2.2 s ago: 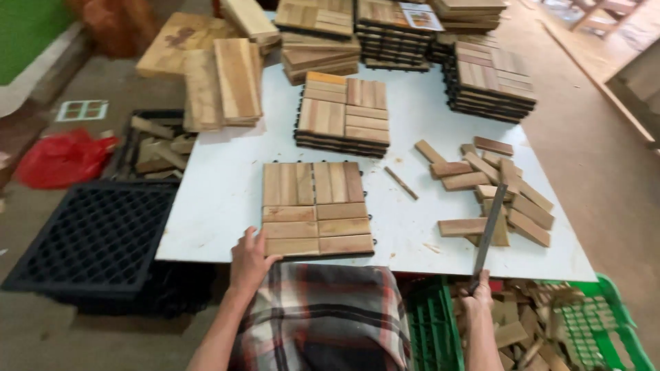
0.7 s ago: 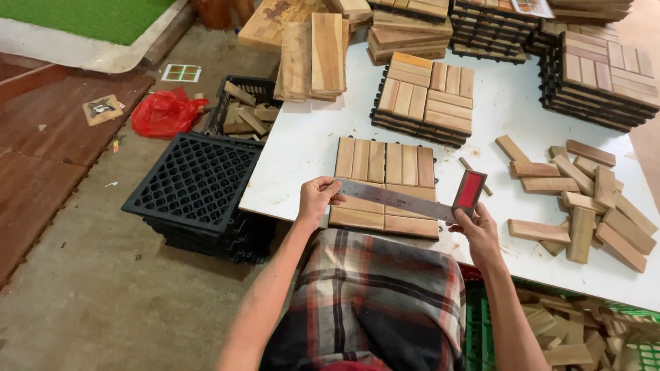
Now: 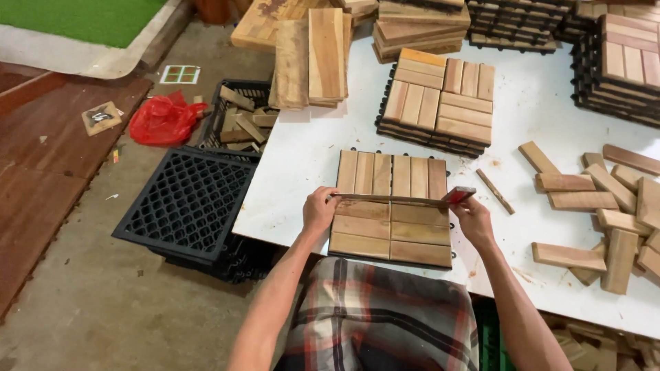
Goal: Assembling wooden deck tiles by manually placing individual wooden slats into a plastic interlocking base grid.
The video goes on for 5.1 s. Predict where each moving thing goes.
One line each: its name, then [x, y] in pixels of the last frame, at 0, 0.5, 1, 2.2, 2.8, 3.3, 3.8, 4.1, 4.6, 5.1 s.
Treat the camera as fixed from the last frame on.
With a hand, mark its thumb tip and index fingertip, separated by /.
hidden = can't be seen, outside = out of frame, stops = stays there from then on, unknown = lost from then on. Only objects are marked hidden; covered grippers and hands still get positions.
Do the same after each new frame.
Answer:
right hand: [449, 205]/[450, 199] [451, 209]/[452, 204] [448, 209]/[452, 205] [451, 216]/[451, 211] [451, 216]/[452, 211] stops

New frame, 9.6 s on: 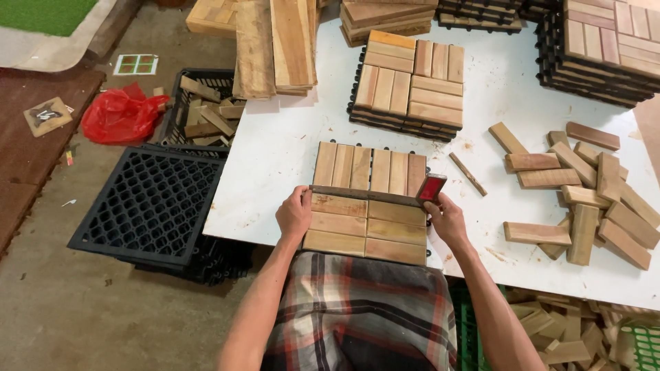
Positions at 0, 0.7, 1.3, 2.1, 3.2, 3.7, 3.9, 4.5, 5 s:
metal try square with red handle: [379, 196] [379, 196] [378, 197] [388, 190] [412, 187] [393, 204] [389, 206] [371, 189] [359, 189]
wooden deck tile on black plastic grid: [368, 200] [368, 200] [368, 200] [368, 200] [348, 188] [319, 186] [320, 187] [329, 191] [341, 197]
left hand: [309, 192]/[309, 193] [308, 193]/[309, 196] [308, 194]/[308, 196] [311, 169]/[312, 166] [307, 141]/[301, 143] [274, 161]/[251, 150] [275, 171]/[246, 162] [284, 214]/[250, 184] [293, 217]/[269, 193]
right hand: [427, 204]/[429, 203] [428, 203]/[430, 203] [428, 206]/[430, 204] [440, 212]/[439, 206] [433, 217]/[432, 211] [421, 234]/[418, 227] [419, 237]/[417, 230] [398, 217]/[400, 206] [392, 201]/[395, 189]

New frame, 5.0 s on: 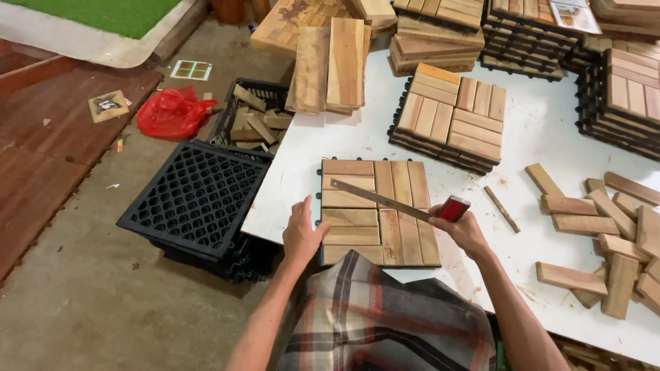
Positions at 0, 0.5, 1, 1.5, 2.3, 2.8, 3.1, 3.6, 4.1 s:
left hand: [329, 223]/[309, 197] [325, 204]/[326, 205] [324, 203]/[325, 206] [325, 201]/[323, 204] [325, 200]/[322, 202] stops

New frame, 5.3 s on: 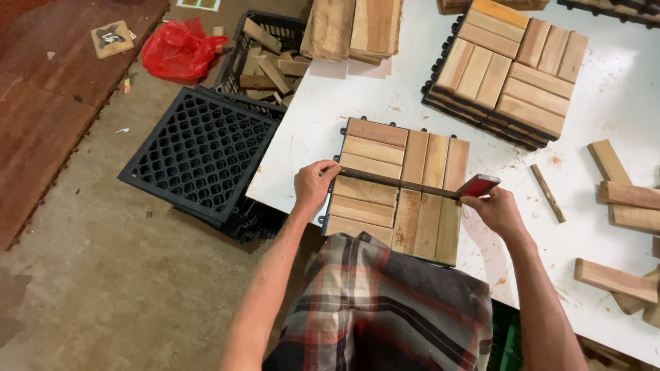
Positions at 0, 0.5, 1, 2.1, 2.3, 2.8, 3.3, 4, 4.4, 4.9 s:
metal try square with red handle: [411, 185] [408, 185] [409, 185] [551, 228] [586, 252] [585, 235] stops
wooden deck tile on black plastic grid: [398, 190] [398, 190] [398, 190] [400, 189] [403, 190] [426, 184] [427, 183] [430, 189] [431, 189] [432, 183]
left hand: [339, 165]/[339, 166] [336, 167]/[336, 165] [336, 165]/[336, 166] [343, 195]/[329, 175] [358, 209]/[334, 175] [382, 189]/[362, 165] [385, 215]/[370, 174] [382, 216]/[369, 179] stops
right hand: [458, 201]/[465, 192] [457, 200]/[464, 191] [458, 199]/[463, 192] [554, 278]/[563, 274] [575, 292]/[569, 299] [462, 243]/[474, 235] [416, 220]/[438, 191] [436, 174]/[444, 163] [442, 169]/[442, 163] [458, 187]/[458, 169]

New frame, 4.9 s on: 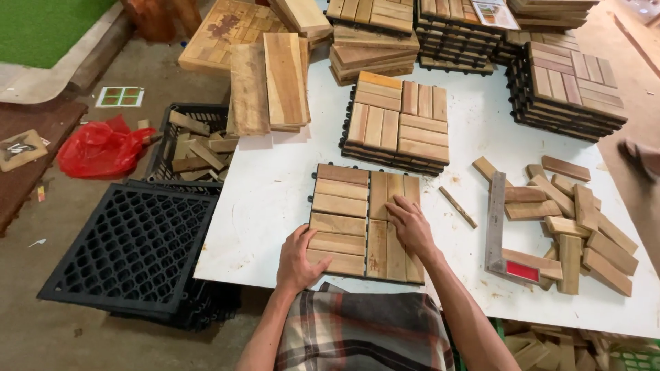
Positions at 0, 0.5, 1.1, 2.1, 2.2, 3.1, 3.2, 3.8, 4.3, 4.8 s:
wooden deck tile on black plastic grid: [367, 221] [366, 219] [364, 224] [358, 230] stops
small bunch of wooden slats: [393, 253] [393, 253] [393, 253] [393, 253] [393, 253] [368, 301] [374, 299] [357, 285] [361, 289] [354, 285]
left hand: [331, 260]/[315, 233] [330, 260]/[316, 232] [343, 275]/[317, 226] [324, 256]/[300, 233] [323, 257]/[309, 232] [344, 268]/[339, 255] [343, 267]/[337, 256] [333, 259]/[336, 256] [333, 252]/[331, 254] [331, 258]/[334, 263]
right hand: [389, 218]/[385, 203] [381, 235]/[385, 223] [407, 243]/[411, 232] [394, 275]/[394, 262] [391, 279]/[394, 262] [379, 271]/[392, 249] [388, 264]/[405, 247] [354, 268]/[378, 260] [345, 270]/[367, 255] [336, 260]/[350, 262]

